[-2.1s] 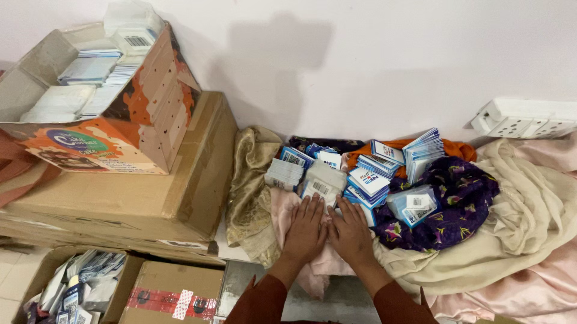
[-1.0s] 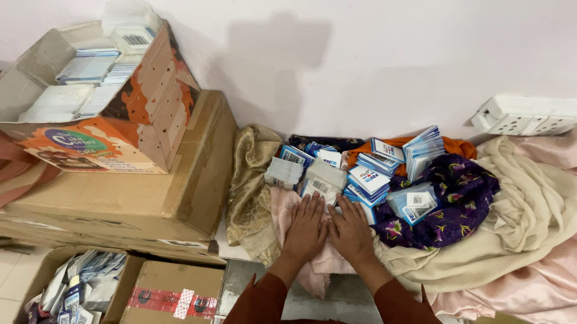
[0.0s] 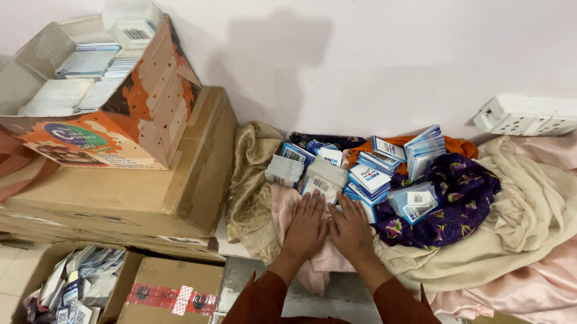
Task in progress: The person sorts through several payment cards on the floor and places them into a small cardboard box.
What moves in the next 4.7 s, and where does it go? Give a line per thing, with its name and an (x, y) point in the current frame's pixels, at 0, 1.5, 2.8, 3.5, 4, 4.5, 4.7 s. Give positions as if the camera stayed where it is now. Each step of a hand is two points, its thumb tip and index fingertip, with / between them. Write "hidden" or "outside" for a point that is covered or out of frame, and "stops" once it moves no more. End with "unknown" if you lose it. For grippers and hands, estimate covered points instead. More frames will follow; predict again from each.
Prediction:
stack of white Paytm UPI cards: (368, 179) (368, 179) (368, 179) (369, 183) (364, 185) (363, 194) (355, 209)
left hand: (325, 219)/(321, 197) (324, 220)/(320, 197) (297, 243)/(301, 226) (338, 219)/(352, 222) (346, 204)/(350, 205) (348, 203)/(346, 202) (353, 203)/(341, 203)
right hand: (330, 218)/(331, 204) (330, 219)/(330, 204) (369, 219)/(380, 206) (374, 189)/(392, 179) (366, 197)/(384, 174) (364, 213)/(375, 185) (359, 223)/(369, 195)

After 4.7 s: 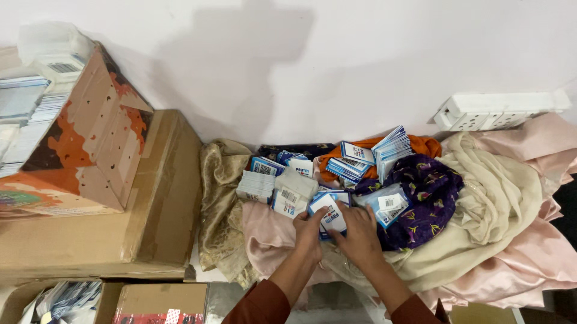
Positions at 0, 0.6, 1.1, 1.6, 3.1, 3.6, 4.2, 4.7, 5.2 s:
stack of white Paytm UPI cards: (327, 214) (324, 224) (312, 219) (305, 220) (306, 246) (298, 237) (246, 258) outside outside
left hand: (324, 209)/(313, 209) (322, 221)/(319, 212) (301, 214)/(311, 209) (317, 221)/(308, 213) (310, 235)/(324, 234) (291, 241)/(305, 234) (213, 283)/(234, 261) outside outside
right hand: (331, 232)/(338, 201) (339, 204)/(345, 182) (331, 224)/(332, 210) (312, 243)/(321, 219) (302, 282)/(306, 210) (291, 269)/(296, 207) (261, 265)/(251, 232) outside outside

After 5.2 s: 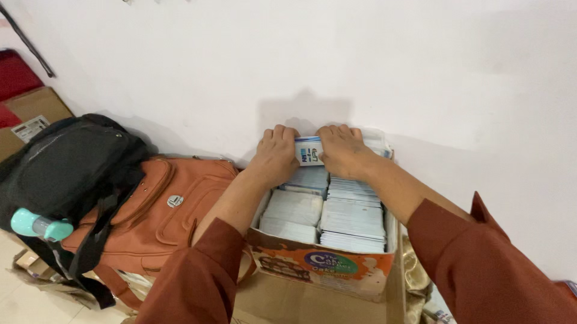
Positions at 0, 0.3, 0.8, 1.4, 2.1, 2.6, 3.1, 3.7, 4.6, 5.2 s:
stack of white Paytm UPI cards: (308, 151) (311, 149) (314, 150) (314, 150) (312, 148) (311, 147) (312, 147) (315, 149) (320, 153) (320, 153)
left hand: (291, 160)/(293, 136) (290, 151)/(297, 133) (291, 155)/(299, 125) (288, 150)/(297, 126) (290, 152)/(302, 125) (295, 145)/(304, 126) (300, 151)/(307, 120) (352, 190)/(365, 167) outside outside
right hand: (321, 158)/(321, 140) (327, 156)/(324, 132) (327, 155)/(325, 132) (336, 158)/(339, 148) (339, 155)/(337, 155) (336, 159)/(332, 157) (364, 146)/(355, 132) (574, 317)/outside outside outside

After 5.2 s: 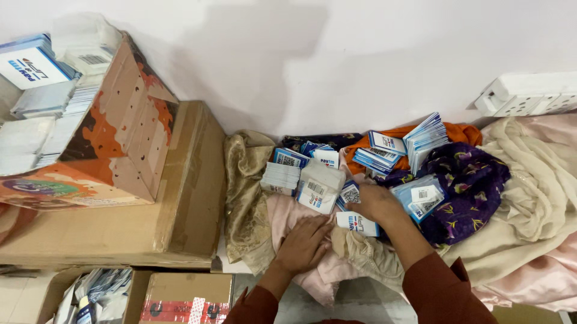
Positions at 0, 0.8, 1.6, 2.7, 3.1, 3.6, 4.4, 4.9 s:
bunch of blue QR code cards: (350, 195) (346, 200) (364, 200) (314, 220) (318, 219) (315, 221) (314, 222) (310, 223)
left hand: (327, 244)/(330, 221) (328, 245)/(329, 223) (342, 219)/(344, 193) (302, 225)/(307, 214) (310, 229)/(308, 214) (303, 230)/(305, 216) (311, 230)/(309, 216) (311, 230)/(309, 218)
right hand: (348, 206)/(360, 185) (341, 217)/(351, 192) (376, 214)/(380, 195) (331, 221)/(332, 213) (340, 218)/(341, 216) (332, 225)/(330, 215) (351, 227)/(348, 191) (321, 220)/(319, 197)

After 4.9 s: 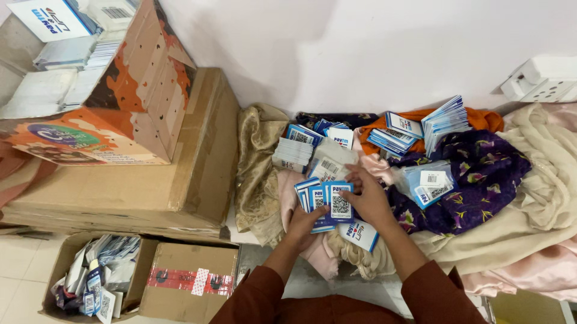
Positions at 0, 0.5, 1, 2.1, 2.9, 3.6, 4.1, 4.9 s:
bunch of blue QR code cards: (325, 203) (326, 204) (328, 203) (340, 205) (339, 207) (321, 205) (336, 207) (339, 207)
left hand: (328, 207)/(326, 196) (313, 208)/(322, 198) (312, 207)/(322, 196) (329, 210)/(329, 199) (325, 209)/(328, 199) (318, 207)/(324, 199) (326, 205)/(328, 200) (321, 213)/(324, 198)
right hand: (339, 199)/(338, 175) (338, 205)/(345, 187) (345, 205)/(349, 192) (376, 193)/(372, 185) (355, 209)/(356, 197) (340, 226)/(344, 214) (353, 207)/(358, 194) (356, 204)/(353, 196)

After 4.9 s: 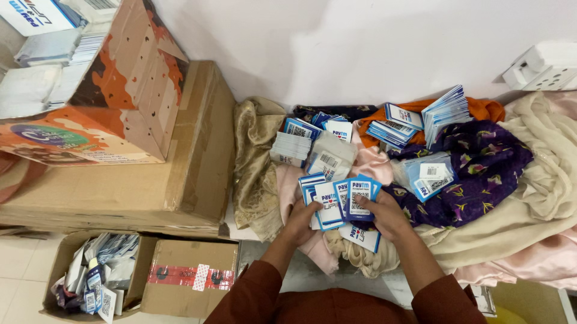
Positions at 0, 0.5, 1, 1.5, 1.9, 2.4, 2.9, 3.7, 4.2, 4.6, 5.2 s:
bunch of blue QR code cards: (339, 201) (343, 199) (324, 199) (337, 205) (342, 201) (341, 203) (344, 195) (341, 205) (337, 203) (325, 205) (326, 206)
left hand: (321, 207)/(324, 192) (330, 203)/(331, 194) (313, 190)/(324, 188) (329, 205)/(331, 197) (321, 203)/(328, 193) (333, 207)/(333, 194) (335, 211)/(333, 196) (333, 205)/(332, 193) (327, 199)/(329, 192) (320, 201)/(325, 193) (321, 203)/(328, 198)
right hand: (357, 197)/(354, 190) (362, 199)/(368, 186) (343, 228)/(337, 216) (355, 205)/(355, 195) (359, 199)/(357, 186) (358, 200)/(355, 192) (358, 187)/(358, 177) (356, 211)/(356, 197) (351, 196)/(350, 185) (333, 203)/(342, 180) (330, 206)/(334, 194)

